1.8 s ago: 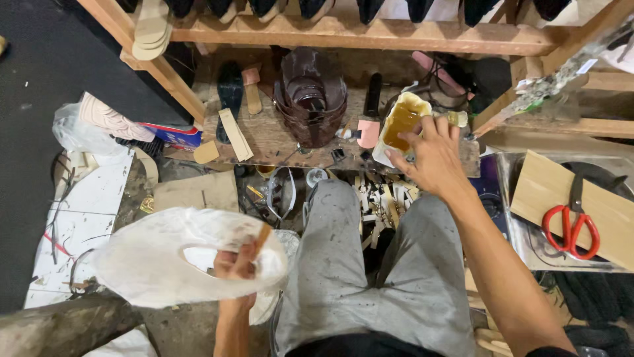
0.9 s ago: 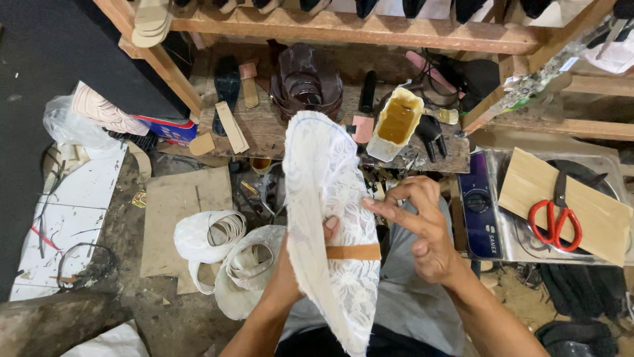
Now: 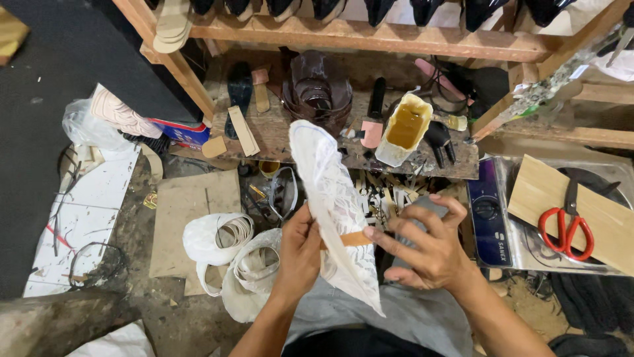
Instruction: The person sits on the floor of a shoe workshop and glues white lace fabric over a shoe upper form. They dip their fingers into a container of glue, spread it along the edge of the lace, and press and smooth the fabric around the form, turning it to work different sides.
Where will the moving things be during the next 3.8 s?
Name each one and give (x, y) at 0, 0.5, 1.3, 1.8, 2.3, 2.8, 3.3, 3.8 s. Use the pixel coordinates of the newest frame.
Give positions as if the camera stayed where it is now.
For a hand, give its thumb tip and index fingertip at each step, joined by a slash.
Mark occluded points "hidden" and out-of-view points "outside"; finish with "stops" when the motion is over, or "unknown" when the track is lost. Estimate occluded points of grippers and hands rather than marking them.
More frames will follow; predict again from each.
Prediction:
white lace shoe upper with tan strip: (335, 213) (315, 213) (358, 258) (357, 261) (354, 259) (338, 255) (350, 264) (354, 264)
left hand: (320, 225)/(331, 214) (340, 234)/(334, 222) (347, 210)/(354, 207) (341, 210)/(347, 204) (336, 205)/(345, 204) (330, 209)/(334, 194) (328, 189)/(350, 186) (339, 197)/(351, 187)
right hand: (384, 275)/(369, 230) (388, 134)/(400, 127) (426, 247)/(379, 206) (399, 257)/(375, 213) (401, 262)/(377, 220) (385, 148)/(398, 134) (433, 188)/(401, 185) (448, 243)/(387, 217)

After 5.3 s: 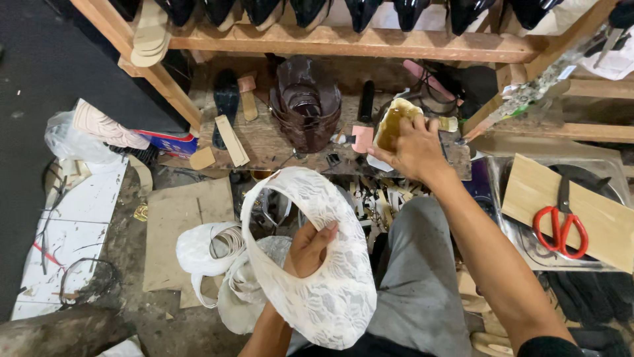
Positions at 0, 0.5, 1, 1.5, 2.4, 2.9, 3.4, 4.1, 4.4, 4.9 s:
white lace shoe upper with tan strip: (322, 268) (336, 275) (334, 280) (319, 267) (324, 264) (316, 261) (319, 281) (309, 283) (309, 280) (297, 263)
left hand: (329, 229)/(340, 225) (346, 231)/(351, 217) (339, 227)/(343, 209) (312, 212)/(314, 197) (337, 231)/(344, 223) (320, 223)/(326, 216) (336, 245)/(353, 231) (315, 240)/(337, 227) (314, 237)/(336, 224) (322, 252)/(333, 234)
right hand: (373, 152)/(398, 147) (432, 221)/(367, 201) (440, 251)/(373, 213) (417, 254)/(371, 221) (451, 210)/(374, 212) (468, 221)/(385, 229) (403, 223)/(378, 218) (408, 226)/(380, 222) (408, 223)/(376, 220) (373, 147)/(390, 133)

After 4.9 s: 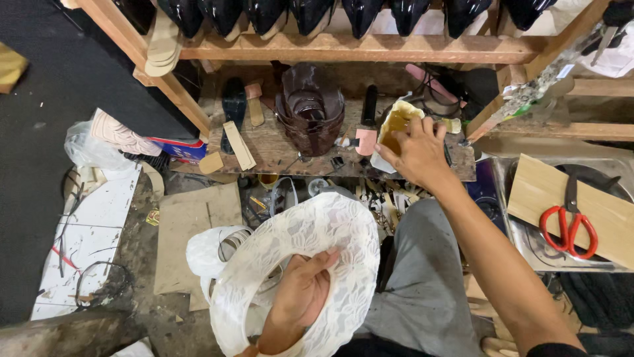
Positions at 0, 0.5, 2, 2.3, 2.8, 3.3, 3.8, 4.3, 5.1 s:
white lace shoe upper with tan strip: (302, 263) (306, 267) (290, 257) (296, 249) (300, 255) (304, 252) (307, 252) (304, 228) (312, 237)
left hand: (326, 252)/(337, 235) (332, 257)/(345, 244) (302, 224)/(321, 219) (336, 247)/(338, 231) (345, 243)/(336, 273) (354, 243)/(351, 271) (348, 235)/(346, 257) (342, 248)/(339, 222) (347, 237)/(333, 249)
right hand: (377, 150)/(393, 135) (455, 192)/(378, 199) (413, 253)/(372, 231) (383, 153)/(394, 139) (430, 200)/(385, 196) (433, 250)/(375, 217) (407, 271)/(370, 230) (375, 152)/(400, 140) (425, 242)/(370, 221)

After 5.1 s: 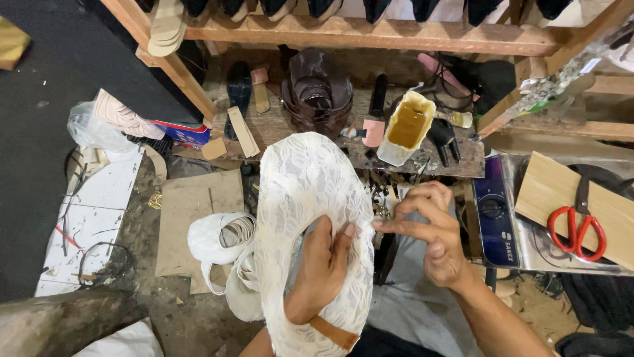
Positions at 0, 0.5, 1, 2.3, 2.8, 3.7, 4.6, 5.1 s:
white lace shoe upper with tan strip: (315, 228) (319, 231) (302, 199) (332, 223) (334, 221) (338, 203) outside outside
left hand: (351, 230)/(336, 241) (344, 224)/(334, 237) (336, 225)/(328, 195) (347, 222)/(329, 193) (344, 215)/(343, 204) (376, 193)/(367, 179) unknown
right hand: (432, 240)/(375, 214) (413, 266)/(371, 224) (409, 161)/(403, 154) (400, 256)/(370, 211) (390, 276)/(370, 228) (390, 267)/(454, 213) outside outside

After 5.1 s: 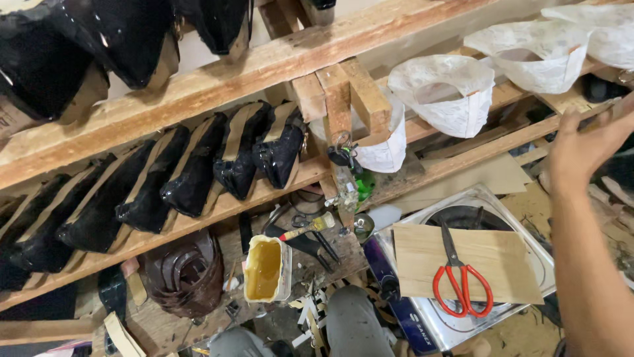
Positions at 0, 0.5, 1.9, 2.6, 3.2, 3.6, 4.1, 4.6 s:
right hand: (575, 108)/outside (344, 344)/(352, 320) (314, 295)/(312, 261) (272, 333)/(285, 316) outside outside outside (269, 273)/(276, 251)

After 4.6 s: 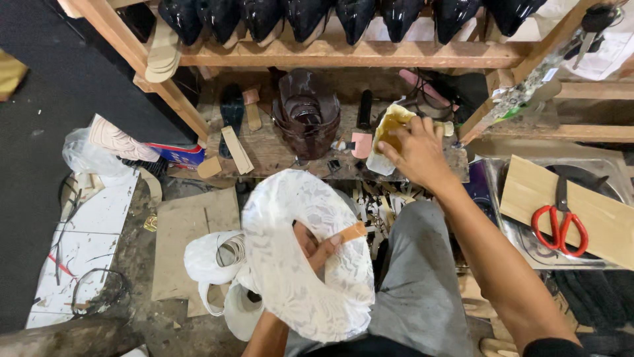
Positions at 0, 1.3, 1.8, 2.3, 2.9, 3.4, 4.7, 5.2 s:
white lace shoe upper with tan strip: (307, 253) (345, 266) (342, 268) (333, 273) (315, 283) (342, 275) (327, 266) (310, 275)
left hand: (338, 238)/(323, 210) (322, 224)/(330, 207) (321, 225)/(327, 206) (315, 225)/(317, 212) (301, 214)/(310, 208) (341, 236)/(333, 208) (314, 230)/(304, 207) (335, 235)/(342, 226)
right hand: (379, 148)/(390, 134) (384, 254)/(362, 218) (389, 263)/(362, 237) (377, 205)/(372, 184) (384, 153)/(407, 155) (422, 233)/(364, 215) (389, 251)/(366, 219) (377, 150)/(392, 141)

